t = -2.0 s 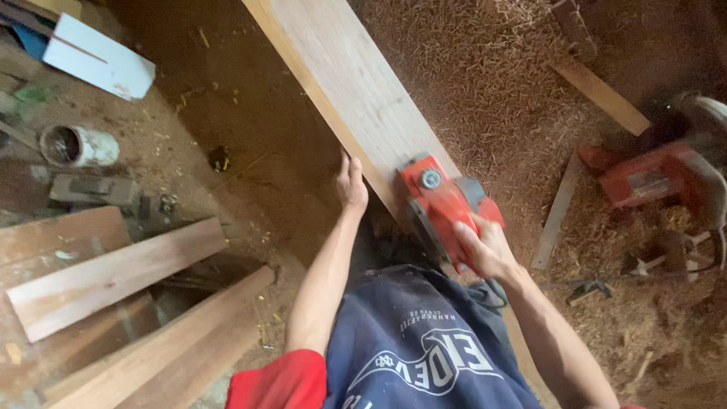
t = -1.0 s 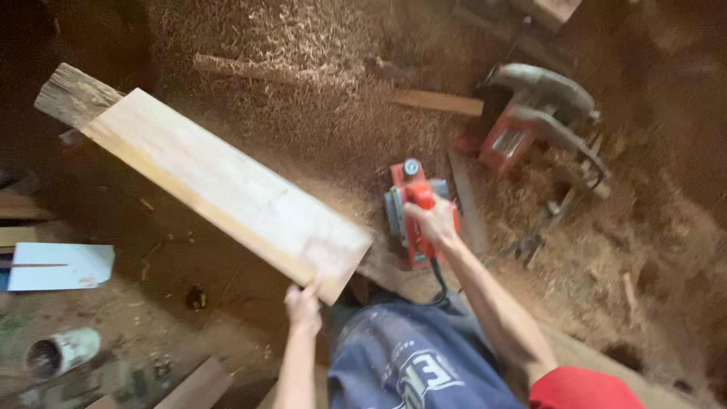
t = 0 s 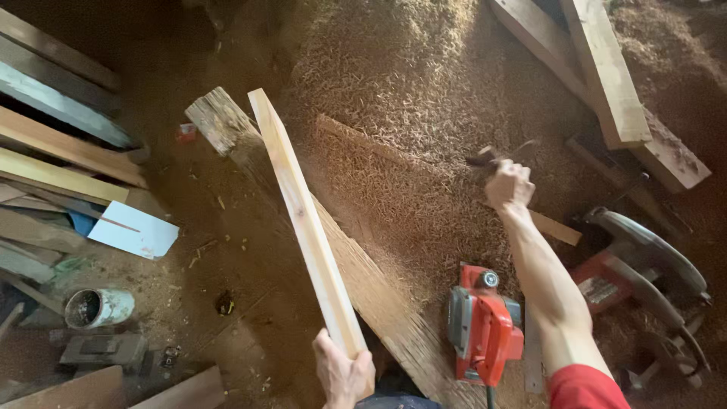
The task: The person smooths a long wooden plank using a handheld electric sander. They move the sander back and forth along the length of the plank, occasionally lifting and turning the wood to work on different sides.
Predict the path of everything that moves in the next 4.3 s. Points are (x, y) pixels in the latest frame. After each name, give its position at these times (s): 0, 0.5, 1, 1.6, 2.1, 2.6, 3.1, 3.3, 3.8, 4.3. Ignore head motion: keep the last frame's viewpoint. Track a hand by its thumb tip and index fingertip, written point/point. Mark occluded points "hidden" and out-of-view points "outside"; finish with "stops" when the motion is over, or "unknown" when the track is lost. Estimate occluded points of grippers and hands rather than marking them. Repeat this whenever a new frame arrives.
long wooden plank: (304, 222) (293, 229) (303, 227) (309, 240) (301, 226) (309, 235) (334, 242) (327, 236) (298, 221) (314, 227)
wooden marking gauge: (491, 165) (454, 187) (359, 279) (354, 273) (375, 292) (341, 244) (419, 355) (399, 325) (338, 238) (291, 178)
left hand: (362, 353)/(324, 330) (368, 351)/(330, 333) (382, 335)/(346, 319) (395, 346)/(346, 321) (414, 332)/(370, 303) (422, 354)/(355, 314) (409, 377)/(367, 316) (421, 373)/(388, 325) (390, 309)/(337, 278) (366, 276)/(316, 253)
right hand: (504, 173)/(505, 169) (448, 204)/(477, 166) (367, 302)/(367, 267) (346, 290)/(362, 256) (362, 308)/(382, 279) (331, 258)/(345, 229) (409, 375)/(419, 332) (389, 341)/(401, 303) (329, 252)/(343, 223) (281, 191)/(295, 166)

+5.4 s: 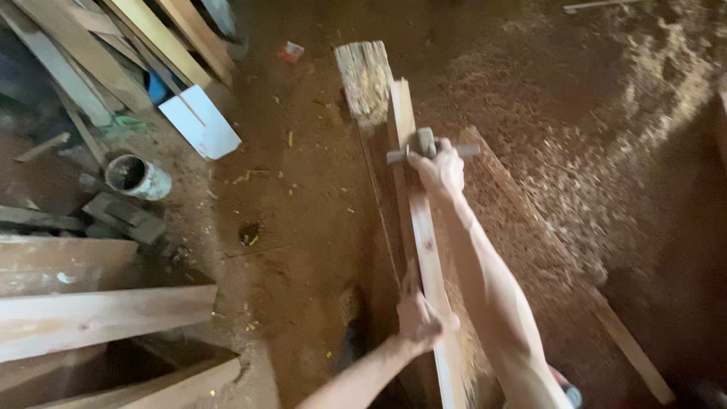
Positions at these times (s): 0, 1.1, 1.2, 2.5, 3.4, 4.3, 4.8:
long wooden plank: (423, 239) (442, 263) (461, 294) (510, 212) (412, 220) (419, 224) (412, 193)
wooden marking gauge: (427, 147) outside outside (595, 352) (457, 307) (448, 248) (435, 201)
left hand: (447, 312)/(406, 261) outside/(464, 408) outside/(486, 396) outside (410, 250)/(418, 257) (406, 255)/(406, 229) (418, 241)/(409, 216)
right hand: (411, 155)/(432, 142) outside outside (551, 373)/(609, 321) (433, 327)/(465, 283) (428, 253)/(453, 232) (418, 209)/(444, 187)

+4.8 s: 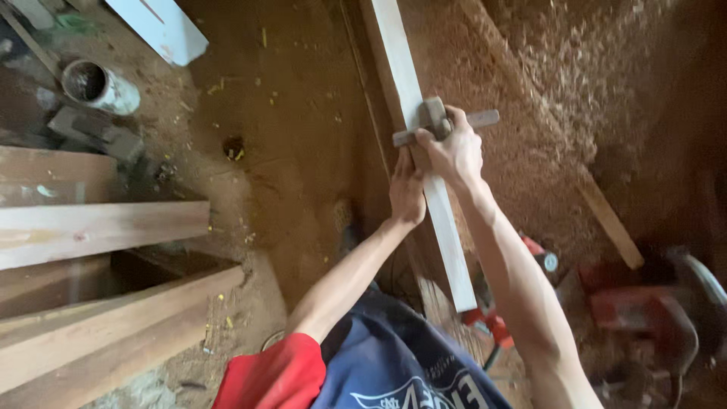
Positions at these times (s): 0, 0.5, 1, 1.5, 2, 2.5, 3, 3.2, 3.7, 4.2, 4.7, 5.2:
long wooden plank: (411, 114) (412, 130) (399, 120) (416, 175) (414, 154) (424, 161) (500, 157) (498, 167) (504, 74) (483, 219) (413, 180) (413, 171)
red electric planer: (528, 278) (528, 278) (528, 278) (528, 278) (528, 278) (528, 278) (528, 278) (528, 278) (528, 278) (528, 278) (517, 305) (527, 301)
wooden marking gauge: (437, 122) (410, 45) outside (425, 128) (470, 303) (487, 301) (550, 153) (563, 59) (544, 217) (613, 163) stops
left hand: (418, 167)/(407, 141) (439, 153)/(389, 106) (431, 156)/(383, 112) (398, 167)/(408, 153) (471, 285)/(464, 252) (477, 275)/(463, 270) outside/(527, 41) outside/(505, 39) outside (563, 258)/(547, 240) (466, 287)/(455, 266) (404, 261)/(386, 271)
right hand: (419, 131)/(447, 106) (390, 42)/(415, 21) outside (410, 141)/(436, 119) (462, 325)/(483, 294) (480, 330)/(501, 298) (564, 252)/(677, 180) (583, 186)/outside (552, 320)/(632, 251) (590, 258)/(637, 260) (518, 330)/(534, 330) (538, 305)/(534, 300)

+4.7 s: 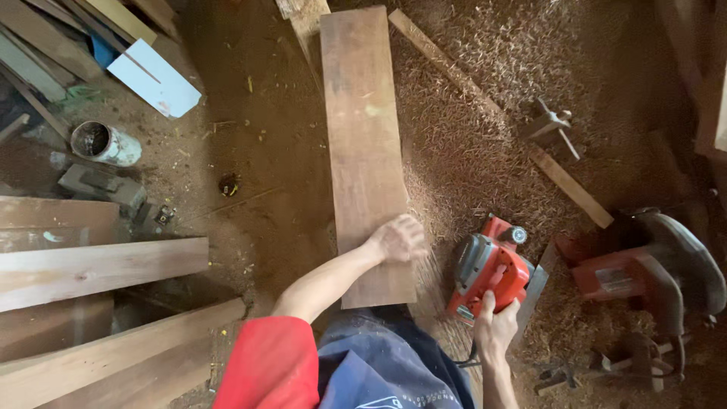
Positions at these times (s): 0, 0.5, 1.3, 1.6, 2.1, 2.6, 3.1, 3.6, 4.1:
long wooden plank: (366, 159) (368, 154) (362, 133) (348, 125) (358, 150) (350, 130) (345, 117) (358, 146) (339, 116)
red electric planer: (491, 273) (495, 261) (422, 239) (378, 151) (317, 7) (397, 223) (363, 136) outside (331, 76)
left hand: (430, 254)/(418, 237) (370, 239)/(358, 254) (347, 159)/(338, 174) (342, 159)/(338, 176) (345, 170)/(338, 189) (332, 139)/(324, 159) (337, 147)/(329, 167) (346, 167)/(334, 185) (333, 144)/(324, 165)
right hand: (488, 293)/(507, 292) (499, 261)/(497, 260) (430, 279)/(433, 278) (398, 184)/(403, 186) outside (428, 267)/(432, 247) (394, 168)/(398, 151) outside (361, 103)/(361, 83)

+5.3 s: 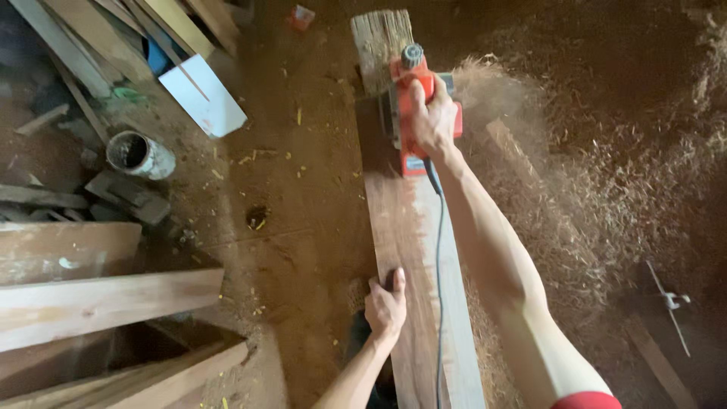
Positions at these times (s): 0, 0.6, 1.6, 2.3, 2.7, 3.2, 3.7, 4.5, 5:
long wooden plank: (415, 244) (408, 208) (415, 232) (405, 205) (406, 205) (401, 225) (404, 231) (415, 208) (406, 185)
red electric planer: (420, 111) (439, 286) (411, 117) (456, 250) outside (447, 240) (415, 68) (449, 406) (417, 246)
left hand: (401, 268)/(380, 279) (368, 245)/(372, 238) (405, 256)/(383, 256) (390, 236)/(376, 244) (396, 240)/(370, 246) (395, 248)/(369, 252) (406, 266)/(378, 268) (365, 267)/(376, 268) (388, 293)/(387, 287)
right hand: (415, 86)/(429, 73) (453, 302)/(454, 270) (407, 99)/(421, 82) (463, 267)/(475, 240) outside (449, 244)/(463, 216) (408, 41)/(425, 30) outside (425, 253)/(439, 227)

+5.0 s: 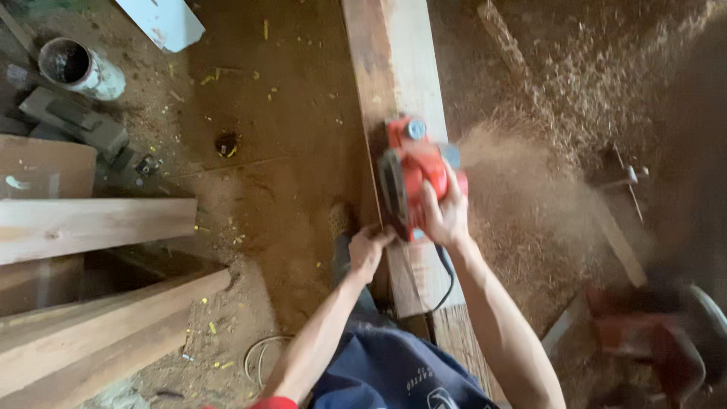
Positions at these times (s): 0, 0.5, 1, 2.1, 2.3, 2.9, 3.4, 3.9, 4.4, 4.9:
long wooden plank: (400, 119) (408, 168) (419, 144) (399, 127) (398, 121) (402, 145) (405, 139) (391, 100) (397, 111) (406, 135)
red electric planer: (418, 178) outside (383, 155) (461, 167) (479, 266) (434, 40) outside (468, 282) (427, 90) outside
left hand: (386, 230)/(383, 226) (406, 251)/(370, 248) (377, 225)/(383, 235) (394, 193)/(375, 201) (398, 194)/(377, 202) (406, 198)/(383, 199) (406, 184)/(378, 186) (381, 169)/(372, 175) (396, 170)/(370, 173) (407, 190)/(381, 190)
right hand: (426, 185)/(439, 157) outside (398, 150)/(388, 133) (462, 178)/(478, 152) (483, 296)/(499, 269) (427, 30)/(447, 9) outside (475, 310)/(484, 282) (429, 88)/(441, 66) outside

